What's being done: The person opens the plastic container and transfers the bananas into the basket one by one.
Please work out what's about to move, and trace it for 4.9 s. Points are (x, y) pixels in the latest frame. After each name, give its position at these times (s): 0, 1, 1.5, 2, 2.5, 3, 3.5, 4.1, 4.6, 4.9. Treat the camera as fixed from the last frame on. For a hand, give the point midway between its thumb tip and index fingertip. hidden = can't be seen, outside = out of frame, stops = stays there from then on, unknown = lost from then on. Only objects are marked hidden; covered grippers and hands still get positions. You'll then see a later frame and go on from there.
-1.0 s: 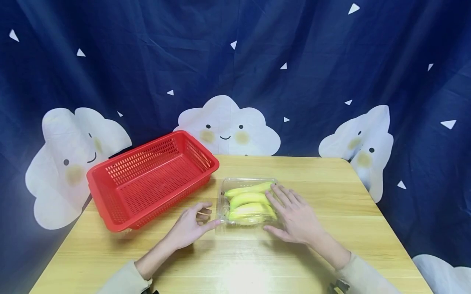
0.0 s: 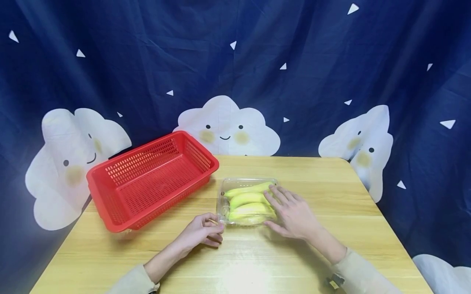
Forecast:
right hand: (263, 209) (259, 210) (255, 210) (254, 209) (254, 209) (253, 210) (252, 210) (255, 212) stops

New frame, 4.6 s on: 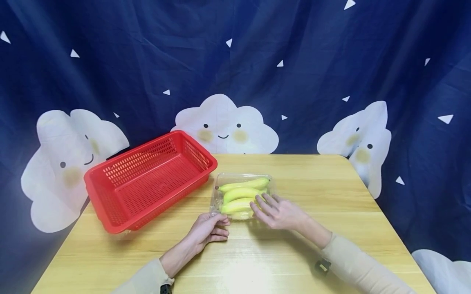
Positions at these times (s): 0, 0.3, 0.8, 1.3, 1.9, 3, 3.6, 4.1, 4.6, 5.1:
right hand: (254, 211) (254, 211) (254, 210) (254, 210) (261, 187) (260, 182) (262, 175) (264, 168) (267, 162) (266, 158)

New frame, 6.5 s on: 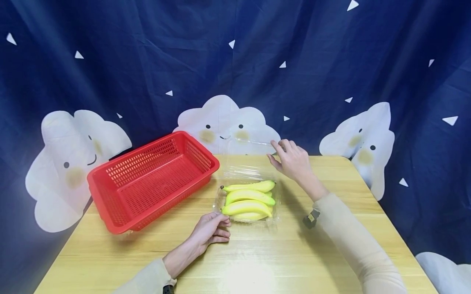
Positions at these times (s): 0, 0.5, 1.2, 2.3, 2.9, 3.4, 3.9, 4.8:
right hand: (270, 146) (271, 144) (268, 142) (263, 145) (263, 147) (262, 149) (261, 151) (268, 153)

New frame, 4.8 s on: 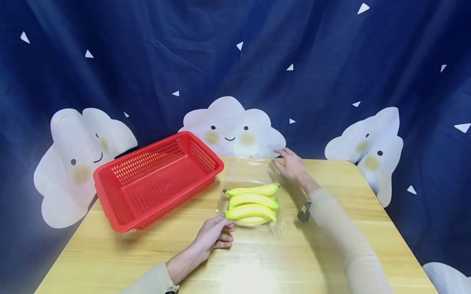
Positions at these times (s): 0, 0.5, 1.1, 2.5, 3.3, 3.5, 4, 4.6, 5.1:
left hand: (232, 226) (232, 226) (232, 226) (232, 226) (232, 226) (232, 226) (220, 217) (216, 202) (224, 196)
right hand: (273, 155) (282, 158) (285, 165) (280, 187) (280, 192) stops

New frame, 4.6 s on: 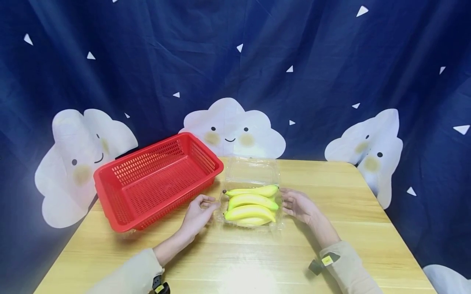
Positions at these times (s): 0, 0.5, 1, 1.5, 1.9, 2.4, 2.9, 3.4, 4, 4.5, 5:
yellow banana: (251, 212) (251, 212) (251, 212) (251, 212) (251, 212) (251, 211) (252, 211) (252, 212) (249, 207) (244, 196) (231, 183)
left hand: (216, 203) (224, 197) (239, 203) (248, 207) (252, 208) (254, 210) (253, 214) (252, 215) (249, 210) (245, 197) (230, 186)

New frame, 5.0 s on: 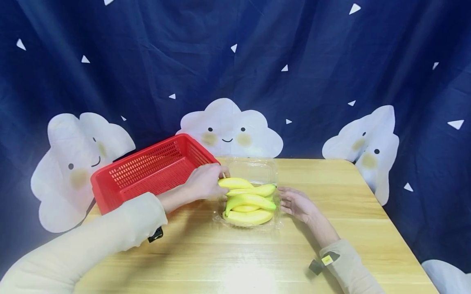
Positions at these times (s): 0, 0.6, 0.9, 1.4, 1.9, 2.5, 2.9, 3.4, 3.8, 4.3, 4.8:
yellow banana: (227, 183) (204, 165) (192, 157) (176, 151) (174, 152) (173, 161) (170, 166) (170, 173) (170, 175) (170, 179) (170, 180)
left hand: (227, 186) (204, 168) (191, 160) (176, 153) (173, 154) (172, 163) (169, 169) (170, 175) (170, 178) (170, 180) (172, 172)

